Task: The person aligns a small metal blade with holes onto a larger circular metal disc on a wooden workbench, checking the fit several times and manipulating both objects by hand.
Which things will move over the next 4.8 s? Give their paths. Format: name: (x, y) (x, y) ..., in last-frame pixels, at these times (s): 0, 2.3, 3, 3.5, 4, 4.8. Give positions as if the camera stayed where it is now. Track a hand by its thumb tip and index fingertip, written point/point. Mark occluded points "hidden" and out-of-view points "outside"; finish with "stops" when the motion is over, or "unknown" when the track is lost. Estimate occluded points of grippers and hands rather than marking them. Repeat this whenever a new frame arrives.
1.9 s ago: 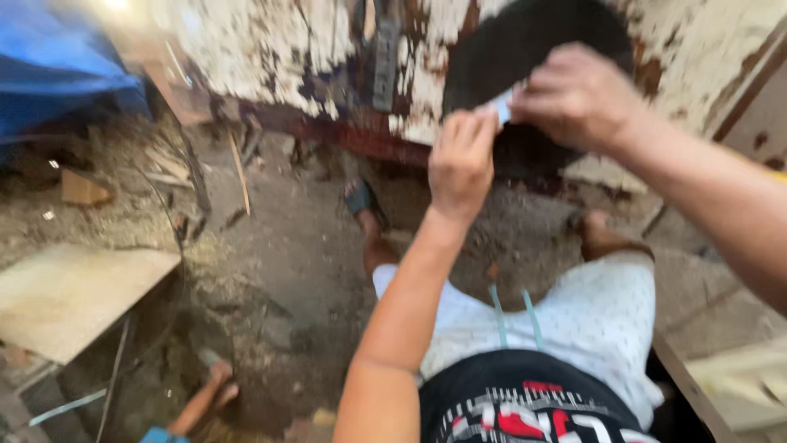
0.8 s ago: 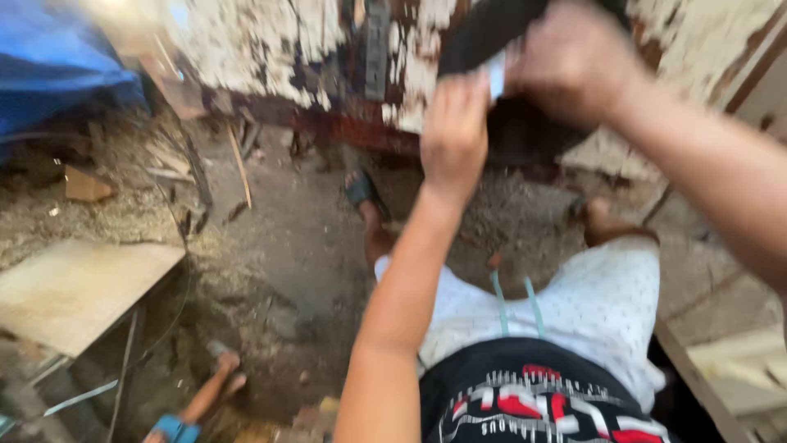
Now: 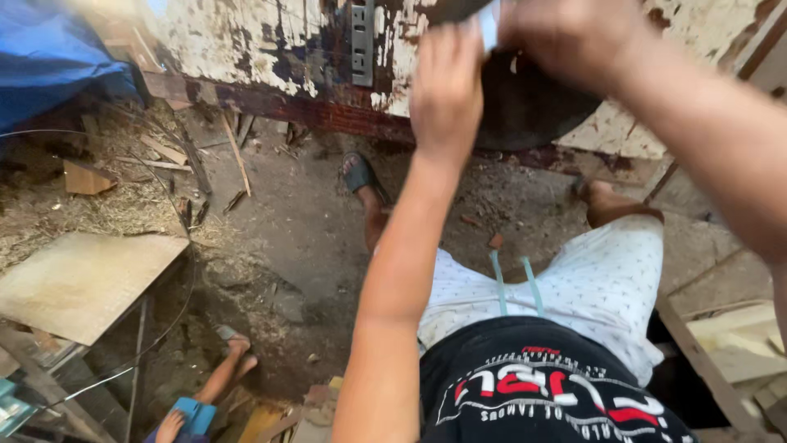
small slotted metal blade: (489, 26) (489, 50) (500, 10) (498, 54) (501, 54) (554, 266)
left hand: (483, 72)/(478, 53) (479, 64)/(476, 45) (483, 40)/(485, 16) (486, 42)/(487, 13) (478, 77)/(485, 54) (545, 286)/(549, 266)
right hand: (510, 49)/(511, 46) (504, 46)/(502, 49) (514, 25)/(515, 29) (519, 37)/(516, 36) (531, 46)/(528, 39) (595, 290)/(590, 273)

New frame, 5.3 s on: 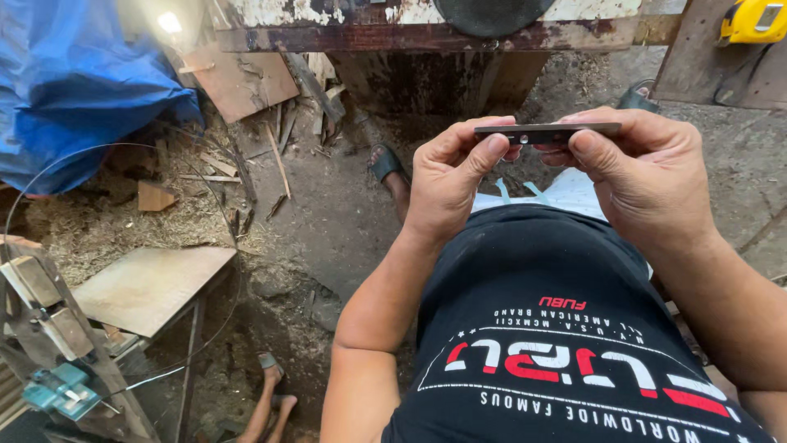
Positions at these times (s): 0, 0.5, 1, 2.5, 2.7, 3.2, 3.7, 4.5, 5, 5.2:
small slotted metal blade: (547, 133) (559, 147) (562, 164) (532, 152) (532, 154) (546, 147) (512, 146) (538, 156) stops
left hand: (497, 146)/(505, 128) (507, 158)/(517, 139) (505, 170)/(523, 151) (518, 201)/(524, 175) (520, 202)/(527, 176) (515, 186)/(503, 168) (455, 159)/(468, 139) (479, 173)/(492, 154) (477, 168)/(493, 148) (481, 174)/(493, 151)
right hand: (583, 143)/(571, 131) (604, 151)/(587, 141) (600, 181)/(586, 139) (563, 137)/(540, 117) (561, 137)/(539, 119) (566, 144)/(553, 116) (563, 152)/(549, 126) (597, 156)/(592, 128) (598, 158)/(577, 137) (599, 152)/(584, 119)

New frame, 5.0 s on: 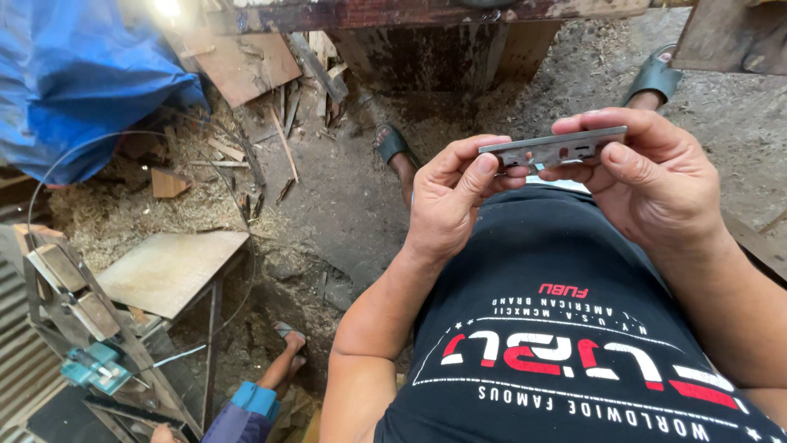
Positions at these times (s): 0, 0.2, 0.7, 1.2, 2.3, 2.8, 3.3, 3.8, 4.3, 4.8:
small slotted metal blade: (552, 149) (551, 144) (564, 136) (544, 120) outside outside outside outside outside outside
left hand: (486, 160)/(503, 138) (489, 167)/(503, 141) (549, 204)/(561, 172) (492, 137)/(497, 123) outside outside outside outside outside outside
right hand: (619, 149)/(596, 125) (621, 141)/(605, 105) (575, 129)/(556, 92) (577, 124)/(566, 111) outside outside unknown

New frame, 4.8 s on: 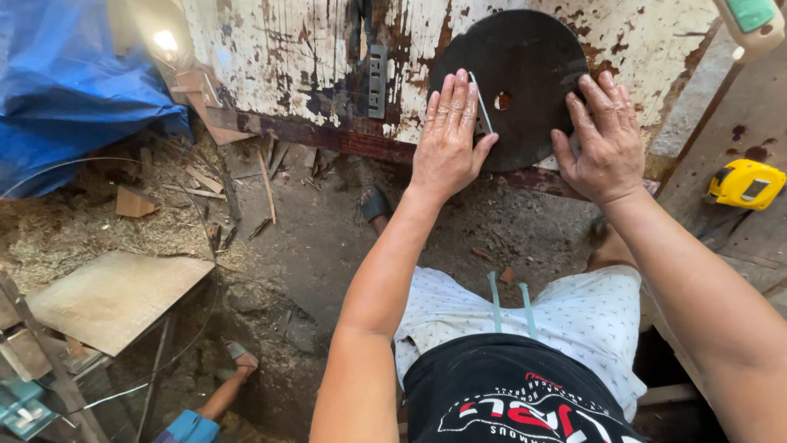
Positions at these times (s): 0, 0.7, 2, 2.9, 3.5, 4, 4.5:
small slotted metal blade: (477, 105) (475, 98) (475, 105) (478, 56) (483, 95) (486, 116) (482, 127)
left hand: (495, 136)/(470, 83) (489, 121)/(464, 79) (488, 128)/(460, 88) (481, 88)/(460, 47) (487, 125)/(465, 85) (501, 133)/(481, 83) (503, 125)/(479, 80)
right hand: (557, 133)/(573, 100) (553, 139)/(568, 105) (558, 150)/(573, 120) (560, 130)/(576, 98) (554, 146)/(568, 114) (575, 135)/(593, 101) (573, 134)/(592, 99)

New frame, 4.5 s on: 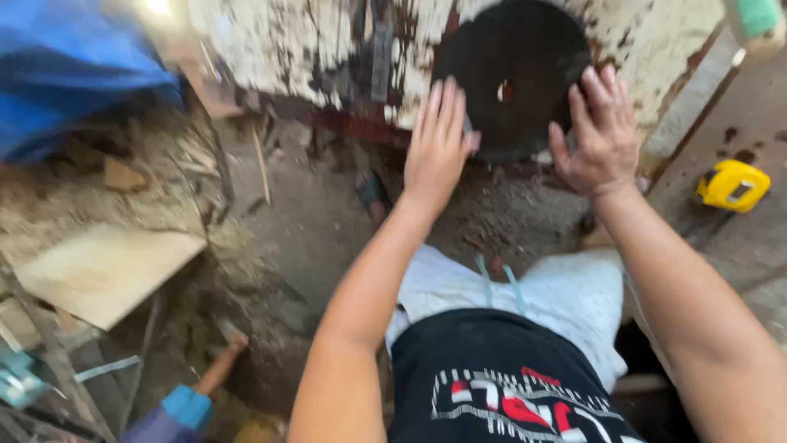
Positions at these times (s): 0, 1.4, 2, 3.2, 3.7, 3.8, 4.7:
small slotted metal blade: (465, 121) (476, 109) (479, 110) (467, 72) (473, 137) (465, 79) (475, 57)
left hand: (486, 119)/(463, 73) (485, 135)/(470, 82) (488, 137)/(472, 85) (469, 134)/(457, 80) (478, 141)/(470, 85) (472, 133)/(457, 79) (477, 98)/(467, 42)
right hand: (553, 130)/(571, 96) (551, 134)/(558, 102) (551, 131)/(557, 103) (543, 128)/(548, 100) (550, 129)/(557, 101) (545, 133)/(551, 105) (545, 126)/(551, 98)

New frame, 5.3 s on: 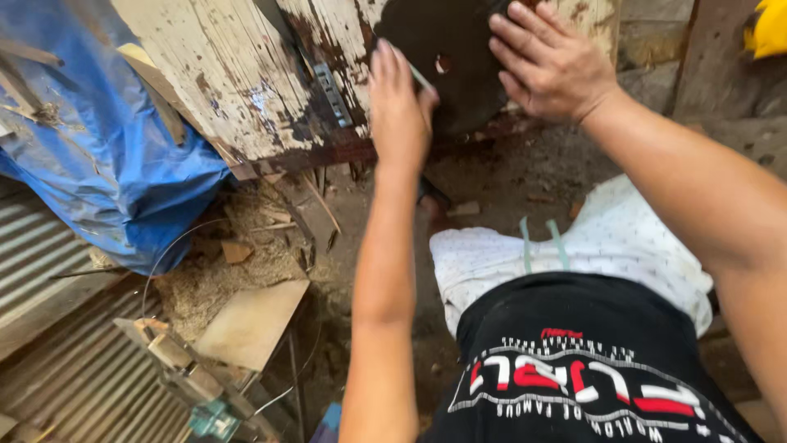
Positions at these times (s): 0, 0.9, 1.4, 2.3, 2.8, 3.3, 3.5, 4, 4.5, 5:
small slotted metal blade: (413, 73) (431, 86) (438, 45) (423, 52) (429, 50) (445, 116) (420, 69) (416, 46) (432, 103) (457, 144)
left hand: (436, 105)/(403, 65) (447, 105)/(408, 62) (453, 87)/(415, 46) (442, 88)/(408, 46) (452, 99)/(418, 55) (453, 107)/(421, 60) (438, 93)/(403, 49) (436, 95)/(398, 51) (452, 122)/(417, 76) (465, 169)/(443, 118)

